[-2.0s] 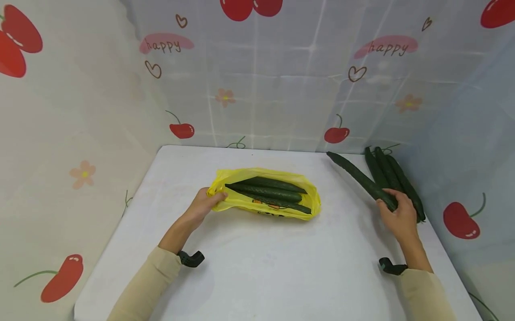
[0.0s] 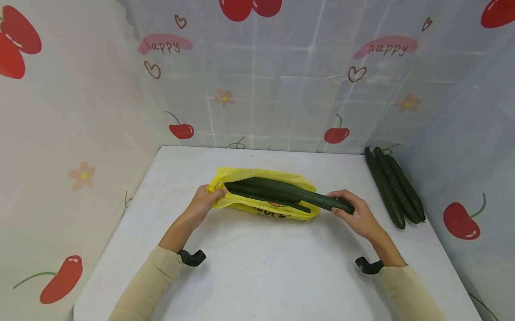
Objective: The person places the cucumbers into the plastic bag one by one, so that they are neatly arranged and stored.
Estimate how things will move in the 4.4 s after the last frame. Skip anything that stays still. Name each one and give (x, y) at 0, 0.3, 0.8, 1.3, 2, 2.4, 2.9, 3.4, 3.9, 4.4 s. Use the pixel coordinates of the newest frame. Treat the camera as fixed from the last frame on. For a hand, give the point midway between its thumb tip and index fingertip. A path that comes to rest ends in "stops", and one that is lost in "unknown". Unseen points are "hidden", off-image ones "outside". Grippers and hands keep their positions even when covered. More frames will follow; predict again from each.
dark green cucumber: (306, 195) (291, 191) (270, 186) (268, 178) (264, 182) (262, 183) (262, 184) (266, 184) stops
left hand: (228, 192) (228, 193) (228, 195) (226, 196) (226, 197) (226, 198) (227, 196) (227, 197) stops
right hand: (332, 202) (318, 197) (295, 189) (292, 179) (284, 181) (286, 182) (287, 185) (299, 183) (348, 180) (389, 191)

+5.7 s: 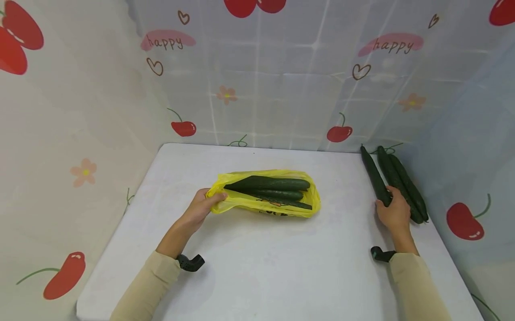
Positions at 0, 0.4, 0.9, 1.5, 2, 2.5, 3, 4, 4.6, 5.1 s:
dark green cucumber: (380, 185) (379, 185) (380, 183) (368, 178) (349, 179) (325, 193) (295, 199) (264, 193) (260, 195) (258, 193)
right hand: (386, 193) (387, 193) (391, 192) (385, 194) (372, 197) (351, 206) (324, 205) (286, 197) (279, 196) (279, 196)

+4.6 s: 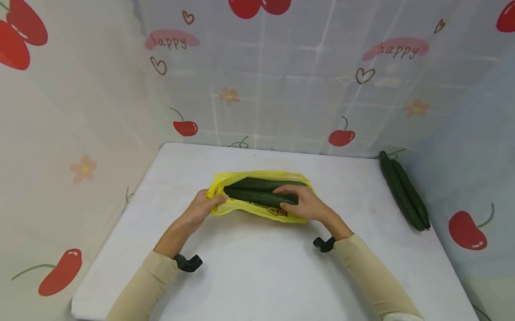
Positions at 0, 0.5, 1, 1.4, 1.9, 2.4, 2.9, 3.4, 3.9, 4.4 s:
left hand: (228, 199) (226, 200) (223, 199) (221, 202) (218, 187) (223, 180) (223, 169) stops
right hand: (278, 199) (279, 198) (279, 200) (301, 191) (371, 186) (404, 196) (406, 196) (407, 195) (409, 196) (414, 201)

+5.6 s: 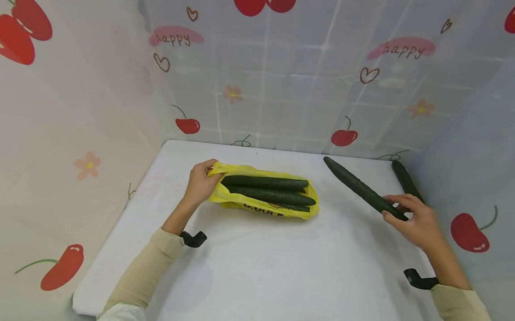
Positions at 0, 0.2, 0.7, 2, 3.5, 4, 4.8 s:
dark green cucumber: (365, 191) (355, 195) (333, 207) (260, 186) (266, 185) stops
right hand: (386, 207) (376, 210) (356, 218) (279, 189) (293, 186) (357, 185) (425, 194)

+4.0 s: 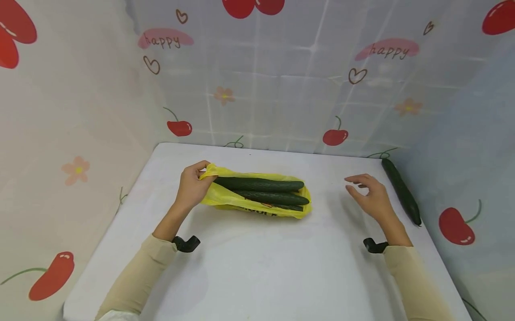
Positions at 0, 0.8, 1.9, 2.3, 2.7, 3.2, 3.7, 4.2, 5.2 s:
dark green cucumber: (402, 191) (401, 190) (400, 188) (398, 187) (391, 189) (370, 187) (340, 187) (305, 194) (250, 181)
left hand: (220, 172) (219, 171) (219, 171) (220, 171) (220, 171) (220, 170) (220, 167) (221, 162) (223, 161)
right hand: (349, 183) (414, 191) (410, 193) (407, 194) (401, 196) (380, 196) (354, 198) (320, 200) (258, 180)

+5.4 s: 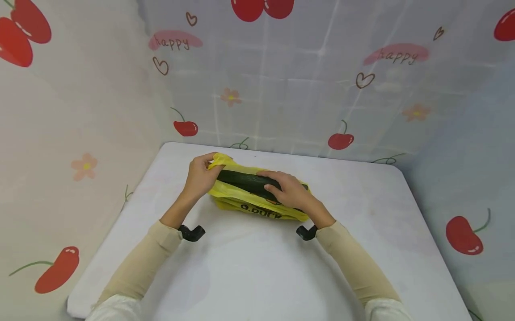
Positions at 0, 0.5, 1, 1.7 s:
left hand: (229, 160) (227, 158) (220, 154) (217, 161)
right hand: (263, 180) (268, 174) (297, 178) (315, 190)

